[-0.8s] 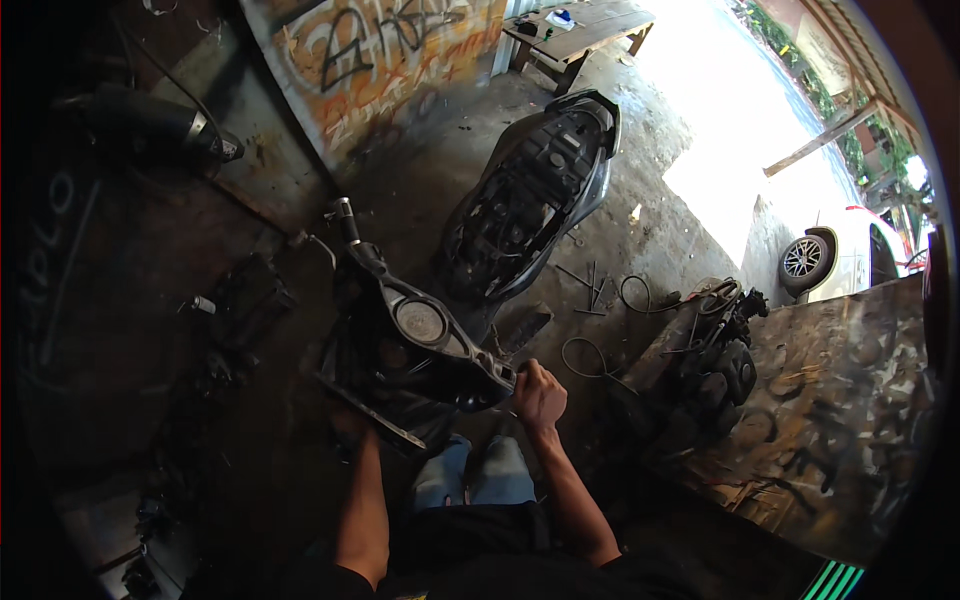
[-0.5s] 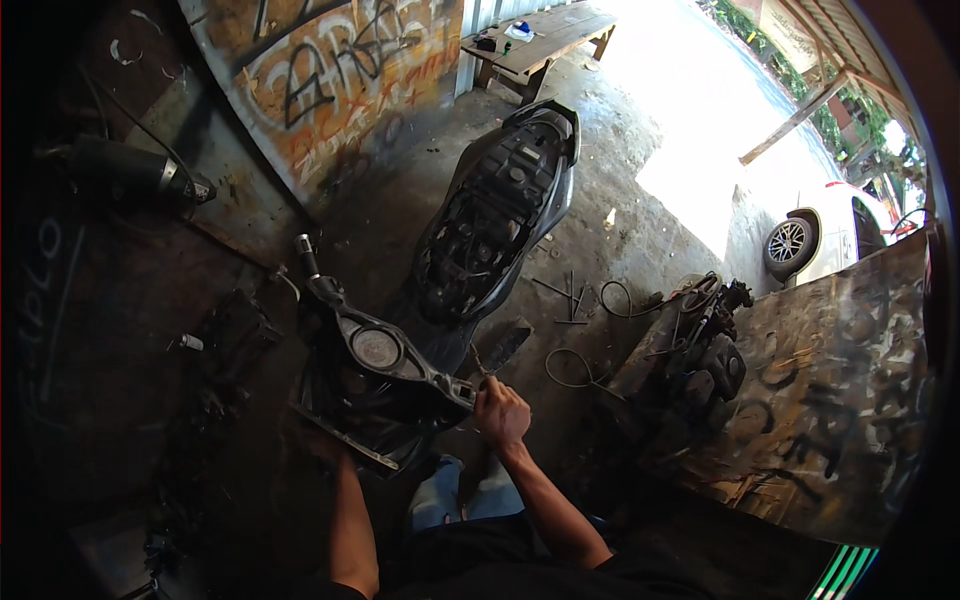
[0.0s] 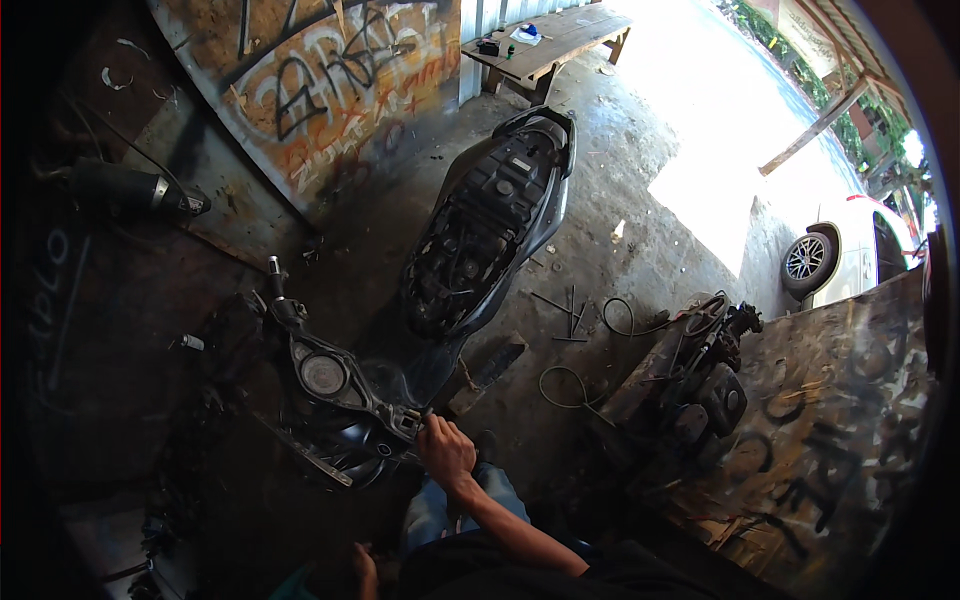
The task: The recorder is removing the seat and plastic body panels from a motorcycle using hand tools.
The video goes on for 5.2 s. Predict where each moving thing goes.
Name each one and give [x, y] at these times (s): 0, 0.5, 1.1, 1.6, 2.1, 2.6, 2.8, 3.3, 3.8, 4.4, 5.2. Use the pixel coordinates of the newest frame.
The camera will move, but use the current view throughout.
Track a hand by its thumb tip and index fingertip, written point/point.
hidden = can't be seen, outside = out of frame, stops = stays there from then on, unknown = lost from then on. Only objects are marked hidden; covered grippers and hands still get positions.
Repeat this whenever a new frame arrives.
black scooter without a seat: [393, 342] [388, 344] [392, 344] [397, 337] [422, 310] [415, 330] stops
left hand: [345, 532]/[362, 535] [386, 539]/[396, 538] [391, 527]/[399, 527] [411, 564]/[409, 563] [533, 598]/[536, 595] outside [283, 590]/[290, 589] [250, 526]/[257, 522] [272, 562]/[277, 561] [290, 540]/[297, 539] [213, 496]/[217, 496]
right hand: [427, 429]/[431, 426] [417, 432]/[423, 428] [428, 418]/[434, 415] [452, 378]/[458, 363] [515, 349]/[527, 334] [406, 512]/[406, 496] [408, 577]/[415, 568] outside [388, 590]/[392, 588] [381, 557]/[385, 556] [272, 423]/[282, 420]

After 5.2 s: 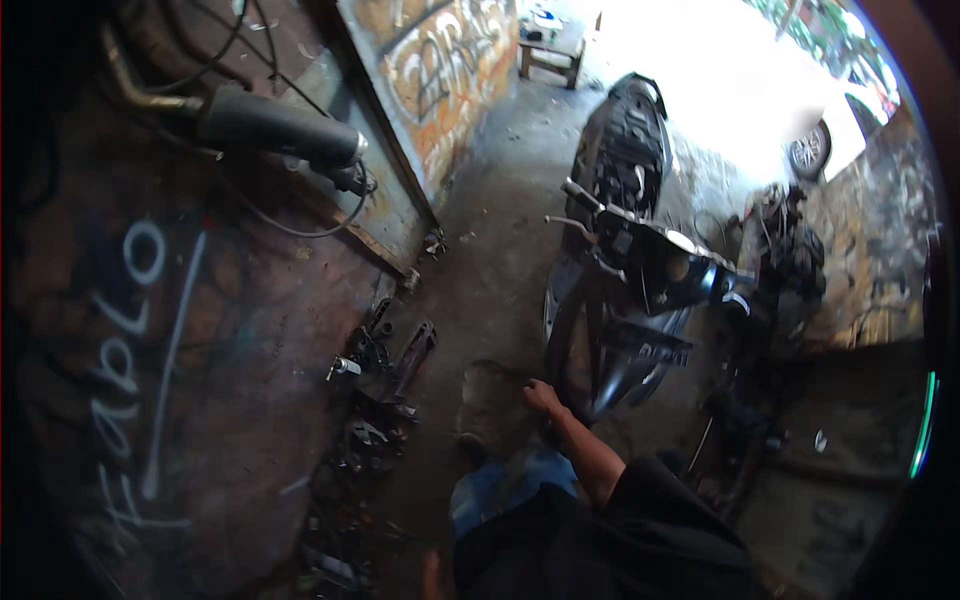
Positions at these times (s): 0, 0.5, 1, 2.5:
left hand: [424, 530]/[427, 528] [363, 385]/[367, 387] [435, 219]/[438, 223] [550, 51]/[551, 46]
right hand: [523, 390]/[526, 386] [540, 441]/[544, 444] [498, 366]/[496, 371] [570, 143]/[568, 147]

